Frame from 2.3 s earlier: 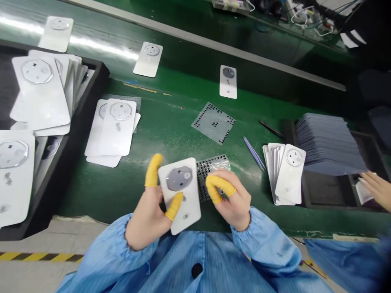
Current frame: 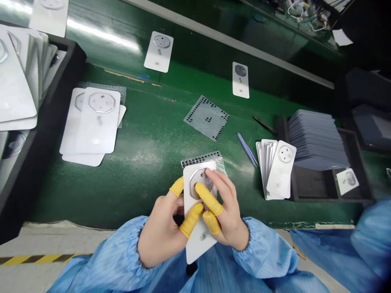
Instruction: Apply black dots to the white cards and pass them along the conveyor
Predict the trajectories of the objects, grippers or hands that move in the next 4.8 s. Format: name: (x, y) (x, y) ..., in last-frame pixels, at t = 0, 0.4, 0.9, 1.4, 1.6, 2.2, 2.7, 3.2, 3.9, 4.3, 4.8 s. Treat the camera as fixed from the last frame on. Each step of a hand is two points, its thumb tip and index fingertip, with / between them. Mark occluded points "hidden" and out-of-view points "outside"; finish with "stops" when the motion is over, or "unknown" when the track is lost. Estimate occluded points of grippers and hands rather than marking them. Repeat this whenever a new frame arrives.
white card with round camera plate: (200, 210) (204, 214) (203, 215) (198, 201) (209, 190) (284, 170) stops
clear sheet of black dots: (204, 162) (204, 162) (204, 162) (204, 162) (204, 162) (204, 162) (208, 177) (208, 184) (202, 183) (201, 184) (216, 175)
white card with round camera plate: (241, 80) (241, 80) (241, 80) (241, 80) (241, 80) (272, 81) (243, 60) (199, 181) (194, 181) (159, 177) (204, 191)
left hand: (202, 216)/(202, 186) (205, 215)/(206, 199) (205, 212)/(205, 182) (201, 186)/(198, 187) (209, 178)/(203, 177) (279, 81)/(272, 73) (231, 77)/(228, 67) (187, 186)/(185, 182) (194, 191)/(198, 185) (168, 185)/(168, 169) (198, 204)/(184, 170)
right hand: (208, 215)/(198, 189) (217, 217)/(204, 190) (220, 208)/(215, 183) (200, 188)/(205, 172) (228, 180)/(228, 167) (276, 179)/(294, 164) (222, 171)/(223, 169) (225, 177)/(227, 167) (200, 187)/(192, 183) (204, 178)/(200, 176) (200, 200)/(196, 182)

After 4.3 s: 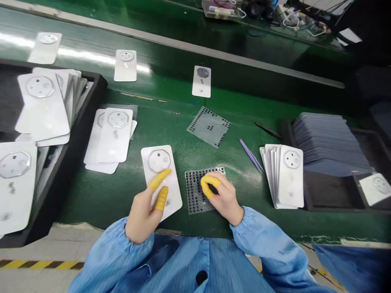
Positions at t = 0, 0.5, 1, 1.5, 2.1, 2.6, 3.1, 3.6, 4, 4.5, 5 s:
clear sheet of black dots: (203, 190) (217, 180) (217, 180) (204, 189) (203, 195) (202, 192) (213, 172) stops
white card with round camera plate: (161, 181) (196, 195) (197, 194) (139, 178) (193, 198) (192, 193) (186, 195) (196, 196) (197, 194) (199, 200) (204, 202)
left hand: (172, 191)/(173, 175) (200, 209)/(186, 176) (201, 209)/(185, 178) (153, 183)/(148, 167) (198, 195)/(202, 194) (195, 192)/(199, 196) (184, 203)/(183, 187) (193, 207)/(171, 175) (194, 209)/(193, 180) (196, 208)/(186, 178) (198, 207)/(188, 176)
right hand: (207, 184)/(202, 181) (201, 204)/(197, 187) (202, 205)/(198, 186) (206, 196)/(204, 182) (213, 199)/(202, 195) (202, 189)/(198, 185) (200, 189)/(194, 184) (196, 210)/(190, 187) (191, 215)/(193, 180) (196, 214)/(193, 179) (206, 213)/(195, 183)

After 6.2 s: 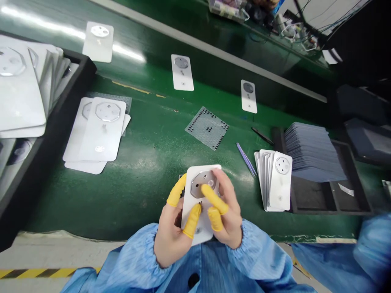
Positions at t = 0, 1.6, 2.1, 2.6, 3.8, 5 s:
clear sheet of black dots: (181, 177) (181, 177) (220, 206) (202, 194) (216, 172) (201, 184)
white card with round camera plate: (201, 204) (277, 183) stops
white card with round camera plate: (249, 96) (248, 90) (230, 88) (200, 198) (198, 203) (149, 178)
left hand: (199, 209)/(190, 182) (254, 96)/(249, 89) (221, 105)/(222, 93) (201, 200)/(195, 196) (193, 212)/(178, 182) (160, 192)/(152, 173)
right hand: (210, 207)/(209, 184) (237, 192)/(244, 173) (226, 189)/(227, 177) (209, 197)/(208, 189) (206, 202)/(194, 195) (202, 194)/(204, 174)

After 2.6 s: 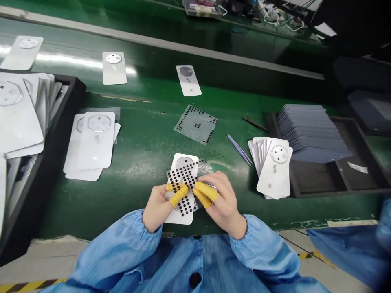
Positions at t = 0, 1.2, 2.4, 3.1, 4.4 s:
clear sheet of black dots: (190, 186) (200, 164) (192, 178) (188, 180) (198, 163)
white card with round camera plate: (182, 189) (177, 193) (135, 178) (179, 189) (185, 191)
left hand: (192, 194)/(189, 192) (185, 205)/(168, 179) (152, 190)/(145, 174) (184, 193)/(188, 187) (183, 205)/(173, 172)
right hand: (201, 190)/(197, 182) (193, 193)/(180, 188) (196, 188)/(194, 168) (198, 191)/(188, 189) (184, 202)/(180, 184)

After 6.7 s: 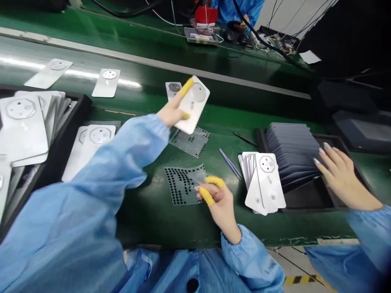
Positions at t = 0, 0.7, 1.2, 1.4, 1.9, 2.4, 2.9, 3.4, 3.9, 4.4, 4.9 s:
clear sheet of black dots: (186, 185) (175, 193) (176, 191) (178, 178) (178, 178) (178, 178) (178, 178) (179, 187) (175, 196) (176, 194) (160, 183)
white card with round camera plate: hidden (174, 189) (139, 193) (161, 199) (169, 201) (170, 199) (163, 207) (125, 204) (169, 227) (168, 230) (149, 205)
right hand: (204, 188)/(204, 183) (185, 201)/(174, 197) (184, 191)/(179, 190) (178, 195)/(173, 192) (172, 211)/(167, 198) (170, 214)/(167, 188) (173, 212)/(168, 193) (187, 200)/(181, 191) (180, 208)/(170, 205) (173, 205)/(167, 202) (175, 195)/(168, 192)

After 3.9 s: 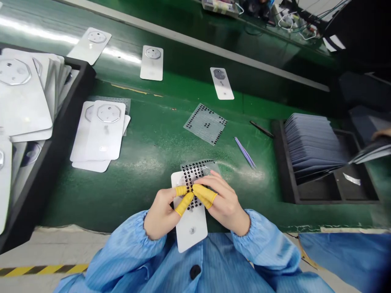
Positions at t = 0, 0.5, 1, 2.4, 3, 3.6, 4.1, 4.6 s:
clear sheet of black dots: (200, 182) (197, 180) (187, 168) stops
white card with round camera plate: (189, 212) (186, 213) (171, 189) (201, 200) (202, 198) (205, 203) (205, 205) (214, 206)
left hand: (193, 198)/(200, 195) (186, 195)/(189, 200) (166, 191)/(147, 158) (196, 201)/(203, 181) (196, 204)/(204, 186) (200, 207)/(208, 186) (200, 204)/(209, 195) (210, 196)/(211, 178)
right hand: (203, 195)/(194, 191) (195, 191)/(187, 188) (200, 182)/(196, 178) (208, 200)/(200, 182) (207, 201)/(199, 186) (215, 208)/(205, 184) (210, 206)/(199, 186) (228, 181)/(236, 158)

